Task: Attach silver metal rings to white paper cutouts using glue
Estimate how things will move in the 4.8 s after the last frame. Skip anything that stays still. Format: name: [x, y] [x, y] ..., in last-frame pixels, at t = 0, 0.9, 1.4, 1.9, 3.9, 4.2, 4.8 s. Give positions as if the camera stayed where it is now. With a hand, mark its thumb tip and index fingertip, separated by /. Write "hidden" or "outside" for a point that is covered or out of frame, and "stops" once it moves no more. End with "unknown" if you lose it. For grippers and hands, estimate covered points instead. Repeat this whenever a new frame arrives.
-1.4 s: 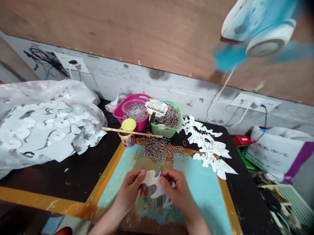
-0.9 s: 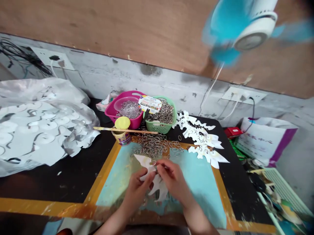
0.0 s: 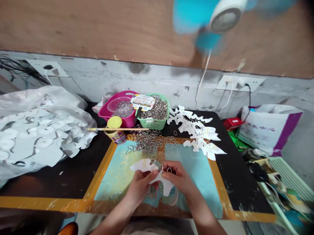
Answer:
white paper cutout with metal rings: [157, 175] [150, 176] [142, 168] [154, 172] [187, 125] [183, 123] hidden
long wooden glue brush: [118, 129] [118, 129] [118, 129] [118, 129] [118, 129] [118, 129] [107, 118]
left hand: [158, 172]/[157, 173] [143, 166]/[145, 170] [150, 164]/[149, 165] [156, 179]/[149, 173] [88, 160]/[89, 175] [108, 149]/[97, 141] [120, 140]/[107, 126]
right hand: [160, 174]/[165, 177] [160, 170]/[156, 163] [160, 159]/[156, 158] [163, 171]/[160, 167] [185, 126]/[192, 121] [133, 140]/[134, 133] [101, 117]/[106, 119]

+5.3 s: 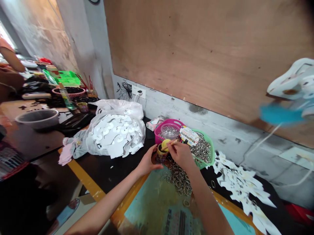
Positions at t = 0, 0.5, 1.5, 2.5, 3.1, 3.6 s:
long wooden glue brush: [173, 143] [193, 154] [200, 167] [208, 178] [214, 190] [230, 212]
bunch of white paper cutouts: [118, 133] [118, 133] [121, 135] [129, 140] [130, 150] [133, 160]
left hand: [163, 167]/[158, 145] [127, 155]/[126, 148] [118, 127]/[101, 121] [120, 144]/[131, 136] [131, 166]/[136, 162] [147, 198]/[153, 190]
right hand: [167, 144]/[167, 150] [199, 151]/[194, 152] [218, 174]/[213, 172] [225, 184]/[222, 182] [233, 196]/[227, 192] [253, 223]/[248, 220]

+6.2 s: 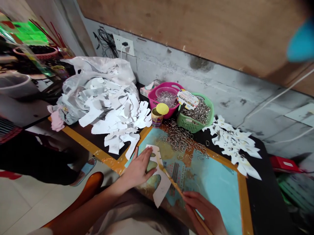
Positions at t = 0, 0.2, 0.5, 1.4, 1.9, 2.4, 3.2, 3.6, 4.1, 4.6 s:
long wooden glue brush: [183, 195] [182, 198] [182, 199] [203, 169] [201, 166] [198, 166] [203, 170] [211, 177] [208, 178] [215, 186]
left hand: [155, 168]/[154, 148] [155, 171]/[156, 154] [160, 185]/[157, 161] [160, 186]/[157, 158] [160, 190]/[157, 161] stops
right hand: [188, 206]/[182, 201] [188, 217]/[182, 207] [186, 211]/[182, 200] [198, 168]/[193, 167] [192, 165]/[190, 169] [193, 165]/[190, 170] [194, 167]/[190, 171] [199, 172]/[195, 179] [195, 173]/[191, 178] [198, 179]/[195, 184]

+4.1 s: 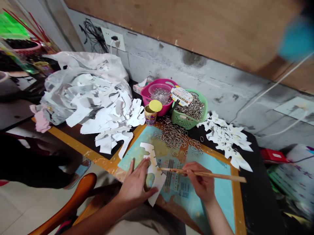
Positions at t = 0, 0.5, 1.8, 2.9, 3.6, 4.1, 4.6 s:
long wooden glue brush: [200, 174] [207, 180] [164, 104] [184, 145] [183, 145] [182, 147] [186, 146]
left hand: [153, 187]/[151, 160] [153, 186]/[151, 160] [144, 165]/[146, 151] [149, 162]/[147, 145] [150, 170]/[147, 144] stops
right hand: [188, 169]/[184, 174] [191, 175]/[188, 180] [152, 105]/[151, 109] [177, 143]/[174, 147] [176, 144]/[175, 149] [179, 144]/[176, 147] [179, 143]/[178, 149]

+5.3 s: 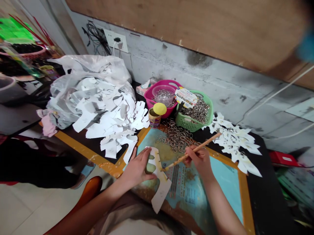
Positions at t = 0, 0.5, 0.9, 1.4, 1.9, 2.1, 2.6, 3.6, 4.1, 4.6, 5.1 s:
long wooden glue brush: [192, 152] [193, 156] [198, 159] [203, 172] [215, 186] [214, 187] [207, 182] [171, 114] [207, 138] [198, 160] [196, 162]
left hand: [154, 176]/[153, 149] [155, 174]/[153, 155] [161, 193]/[158, 170] [160, 194]/[160, 176] [163, 195]/[160, 181] [163, 195]/[161, 181] [164, 197]/[160, 181] [155, 191]/[159, 179] [152, 165]/[155, 154] [156, 165]/[158, 151] [156, 165]/[157, 151]
right hand: [185, 148]/[184, 156] [186, 153]/[186, 161] [191, 156]/[190, 165] [191, 171]/[192, 180] [202, 183]/[199, 192] [202, 182]/[199, 191] [201, 178]/[200, 187] [151, 109]/[154, 116] [197, 135]/[193, 140] [188, 158]/[184, 158] [185, 158]/[182, 159]

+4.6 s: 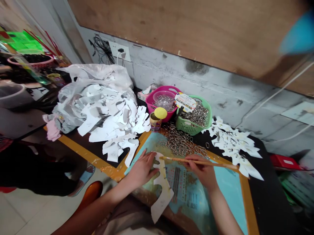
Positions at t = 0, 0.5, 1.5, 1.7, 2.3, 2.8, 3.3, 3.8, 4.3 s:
long wooden glue brush: [199, 163] [196, 164] [196, 155] [198, 154] [199, 172] [209, 188] [210, 205] [216, 215] [223, 211]
left hand: [157, 168]/[159, 154] [157, 168]/[158, 154] [157, 168]/[158, 155] [157, 168]/[158, 155] [158, 168]/[158, 155] [163, 208]/[163, 203] [164, 219]/[164, 203] [163, 213]/[165, 204] [160, 207]/[164, 205]
right hand: [189, 161]/[185, 160] [186, 160]/[183, 162] [189, 154]/[186, 155] [190, 154]/[187, 155] [195, 170]/[192, 173] [202, 190]/[196, 191] [204, 203]/[196, 199] [211, 216]/[206, 211] [214, 212]/[209, 209]

